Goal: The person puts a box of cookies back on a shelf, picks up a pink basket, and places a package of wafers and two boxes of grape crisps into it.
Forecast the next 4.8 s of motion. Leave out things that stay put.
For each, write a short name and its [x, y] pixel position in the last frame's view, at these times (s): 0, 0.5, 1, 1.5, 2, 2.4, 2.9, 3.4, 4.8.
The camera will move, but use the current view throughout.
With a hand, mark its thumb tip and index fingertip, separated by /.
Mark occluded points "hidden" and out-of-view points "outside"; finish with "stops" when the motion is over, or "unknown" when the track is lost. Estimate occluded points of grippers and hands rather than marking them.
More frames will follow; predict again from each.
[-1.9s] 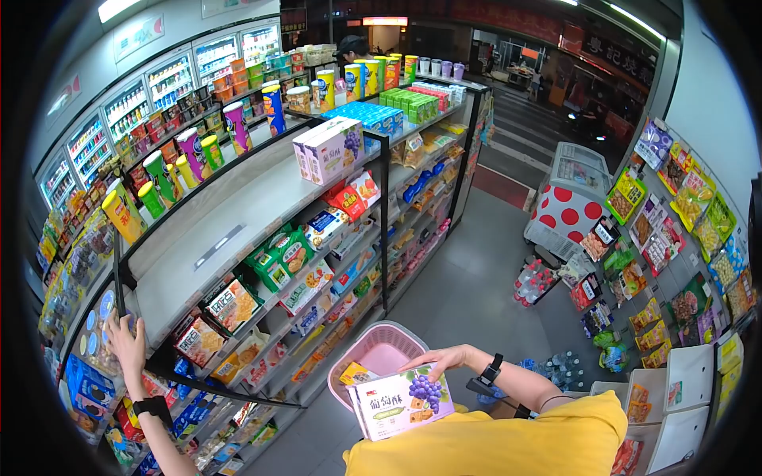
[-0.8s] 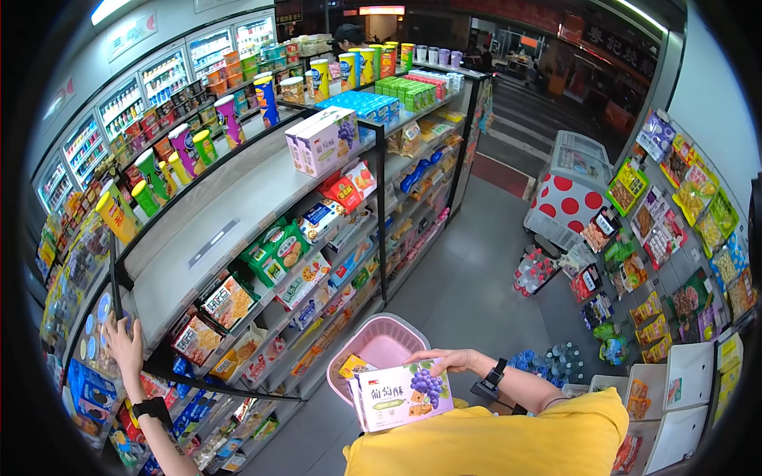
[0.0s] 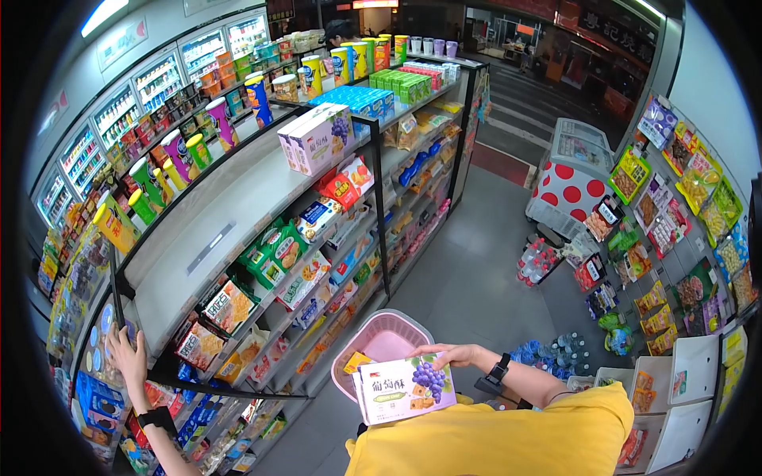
stack of purple grape crisp boxes: [405, 388] [405, 393] [407, 408] [391, 389] [386, 378] [370, 370] [360, 365] [365, 351] [381, 352]
right hand: [432, 369]/[410, 360] [433, 375]/[412, 364] [437, 391]/[414, 377] [428, 377]/[401, 354] [420, 365]/[396, 345] [402, 355]/[376, 336] [390, 350]/[366, 332] [393, 340]/[379, 319] [408, 344]/[393, 320]

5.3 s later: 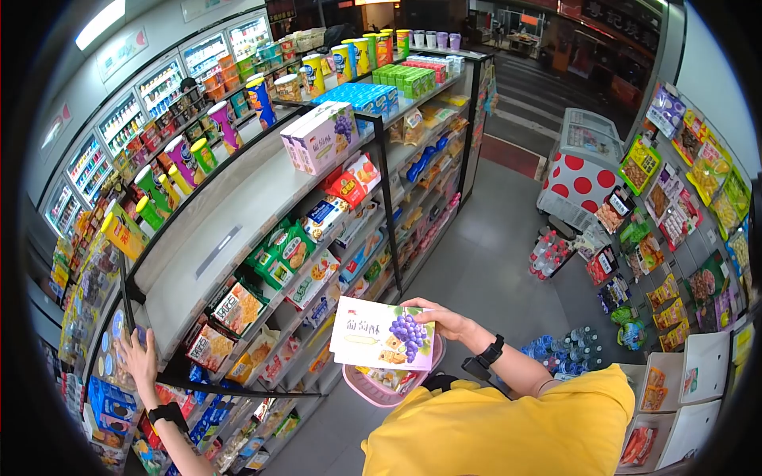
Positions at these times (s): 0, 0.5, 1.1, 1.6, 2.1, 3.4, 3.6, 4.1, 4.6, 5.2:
stack of purple grape crisp boxes: [383, 334] [387, 327] [389, 329] [383, 327] [384, 333] [386, 342] stops
right hand: [415, 318]/[402, 308] [420, 315]/[405, 298] [421, 321]/[408, 300] [418, 317]/[405, 294] [418, 320]/[404, 300] [418, 330]/[404, 309] [418, 332]/[405, 311] [417, 333]/[404, 313] [411, 341]/[399, 320] [412, 329]/[400, 324]

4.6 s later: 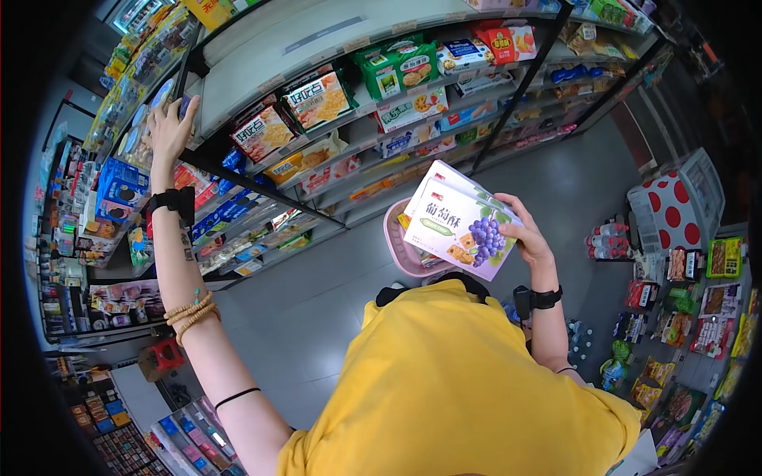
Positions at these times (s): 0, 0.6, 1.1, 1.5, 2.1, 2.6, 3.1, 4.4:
stack of purple grape crisp boxes: [461, 221] [460, 215] [462, 207] [464, 206] [466, 231] [452, 223] stops
left hand: [197, 103]/[177, 100] [196, 105]/[177, 100] [194, 109]/[178, 98] [191, 109]/[179, 95] [179, 120]/[194, 97] [173, 124]/[187, 104] [174, 125]/[181, 104] [198, 105]/[178, 99]
right hand: [502, 229]/[497, 199] [503, 216]/[490, 204] [505, 212]/[487, 203] [507, 218]/[493, 201] [475, 222]/[474, 229] [460, 211]/[457, 217] [459, 215]/[458, 219] [453, 214]/[438, 200]

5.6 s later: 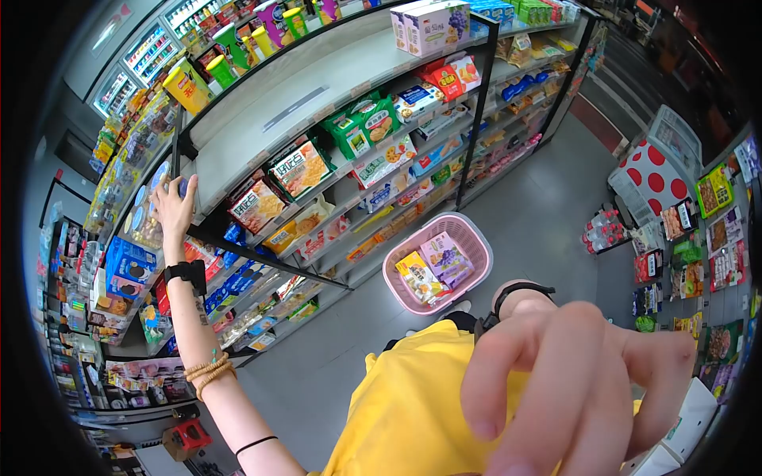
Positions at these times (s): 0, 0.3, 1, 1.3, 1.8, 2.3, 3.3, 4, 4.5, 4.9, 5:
pair of purple grape crisp boxes: [430, 26] [430, 26] [430, 26] [430, 26] [430, 26] [430, 26] [430, 26] [427, 26] [414, 1] [464, 139] [465, 210]
right hand: [586, 472]/[609, 421] [544, 456]/[593, 366] [493, 302]/[496, 302] [502, 310]/[497, 315] [496, 299]/[492, 303] [502, 323]/[501, 327] [464, 17]/outside [455, 21]/outside [443, 4]/outside [486, 161]/[476, 103] [482, 220]/[480, 174]

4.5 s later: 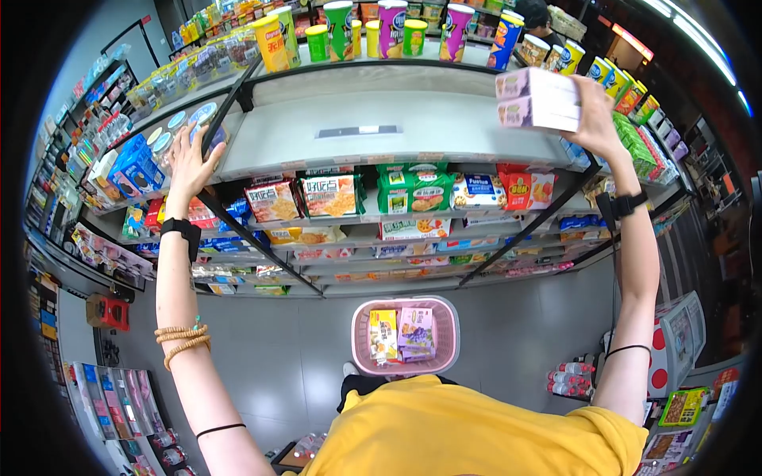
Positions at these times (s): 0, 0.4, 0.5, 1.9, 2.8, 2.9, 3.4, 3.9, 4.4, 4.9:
pair of purple grape crisp boxes: [539, 101] [491, 280] [452, 327] [421, 332] [423, 326] stops
left hand: [220, 148]/[203, 126] [221, 150]/[206, 128] [220, 148]/[207, 125] [230, 154]/[216, 138] [224, 154]/[210, 132] [224, 154]/[210, 132] [220, 155]/[205, 143] [217, 154]/[200, 137] stops
right hand: [565, 125]/[572, 77] [492, 323]/[526, 256] [459, 351]/[487, 307] [424, 332]/[422, 333] [437, 369]/[444, 362] [434, 377]/[441, 365] [432, 371]/[443, 361] stops

